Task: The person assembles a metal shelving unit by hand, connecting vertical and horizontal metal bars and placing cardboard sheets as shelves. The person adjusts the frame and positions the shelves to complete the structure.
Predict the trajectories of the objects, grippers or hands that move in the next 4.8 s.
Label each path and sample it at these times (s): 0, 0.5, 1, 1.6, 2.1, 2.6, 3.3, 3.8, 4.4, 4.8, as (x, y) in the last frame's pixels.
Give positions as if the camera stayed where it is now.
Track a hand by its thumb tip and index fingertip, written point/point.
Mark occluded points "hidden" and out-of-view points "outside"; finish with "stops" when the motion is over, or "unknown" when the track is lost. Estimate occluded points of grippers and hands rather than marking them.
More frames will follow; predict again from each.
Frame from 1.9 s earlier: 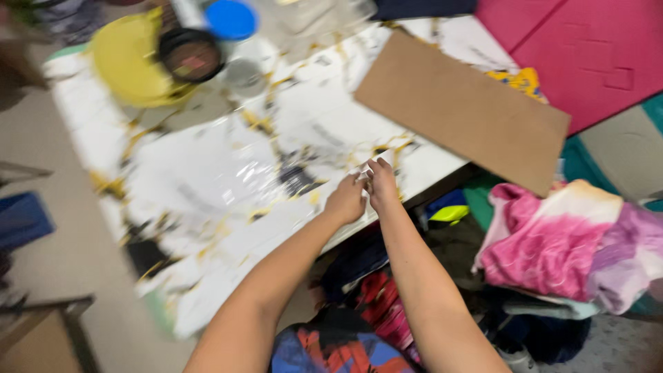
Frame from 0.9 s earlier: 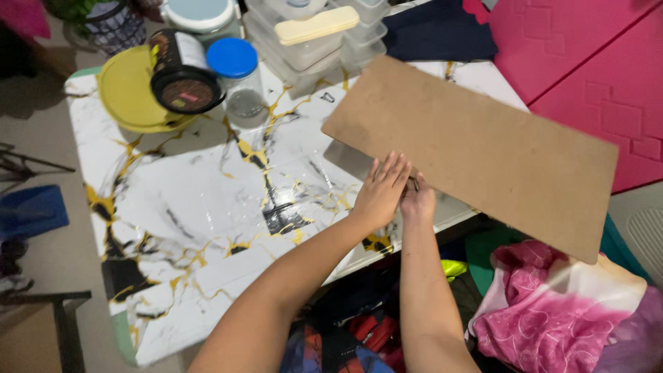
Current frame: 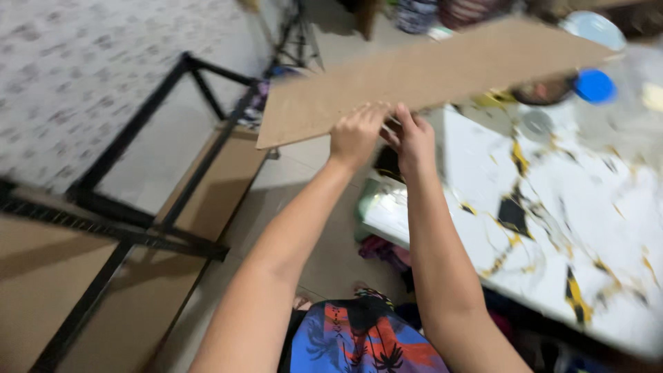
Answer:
brown rectangular shelf board: (425, 81) (280, 94) (240, 68) (186, 87) (177, 100) (181, 105) (163, 118) (160, 92) (146, 93) (147, 97)
left hand: (375, 121)/(383, 104) (232, 96)/(228, 90) (257, 146)/(230, 129) (217, 167)/(206, 138) (212, 166)/(202, 142) (221, 179)/(206, 152) (225, 183)/(196, 162) (204, 221)/(170, 212) stops
right hand: (402, 110)/(394, 112) (315, 122)/(321, 132) (284, 117)/(279, 117) (238, 132)/(237, 122) (238, 140)/(237, 131) (247, 144)/(250, 151) (236, 140)/(234, 120) (177, 191)/(160, 187) (183, 198)/(164, 198) (191, 187)/(176, 175)

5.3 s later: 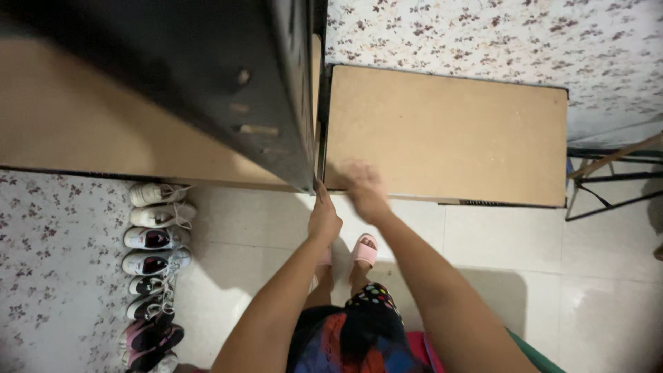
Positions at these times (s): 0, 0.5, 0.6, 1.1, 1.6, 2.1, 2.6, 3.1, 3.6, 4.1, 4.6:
brown rectangular shelf board: (448, 135) (456, 133) (465, 136) (479, 124) stops
left hand: (332, 219)/(317, 183) (344, 213)/(329, 177) (351, 203)/(333, 173) (391, 166)/(354, 138) (391, 156)/(357, 132) (483, 172)/(470, 152) (451, 179)/(442, 139) (445, 195)/(437, 146) (440, 197)/(431, 145) stops
right hand: (357, 187)/(355, 168) (326, 164)/(320, 142) (336, 152)/(334, 129) (360, 130)/(370, 104) (444, 123)/(459, 104) (426, 217)/(435, 196) (462, 169)/(479, 152) (430, 125)/(439, 105) (444, 121)/(467, 109) (507, 114)/(527, 113) (507, 160)/(532, 152)

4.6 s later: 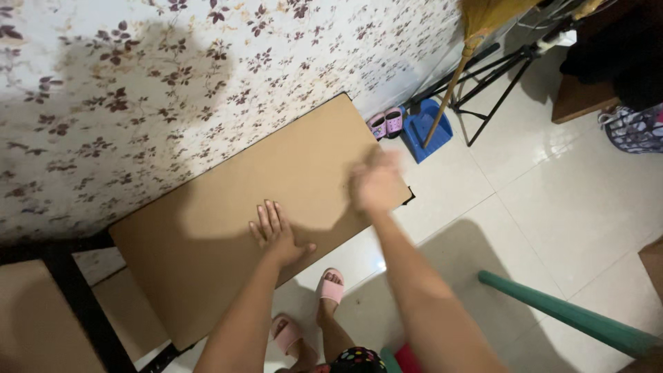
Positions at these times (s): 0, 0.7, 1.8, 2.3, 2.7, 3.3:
left hand: (315, 249)/(274, 205) (317, 251)/(306, 217) (354, 239)/(380, 245) (412, 343)/(418, 312) (395, 345)/(440, 360) outside
right hand: (357, 174)/(373, 154) (358, 246)/(369, 214) (389, 281)/(376, 255) (436, 333)/(397, 309) outside/(423, 357) outside

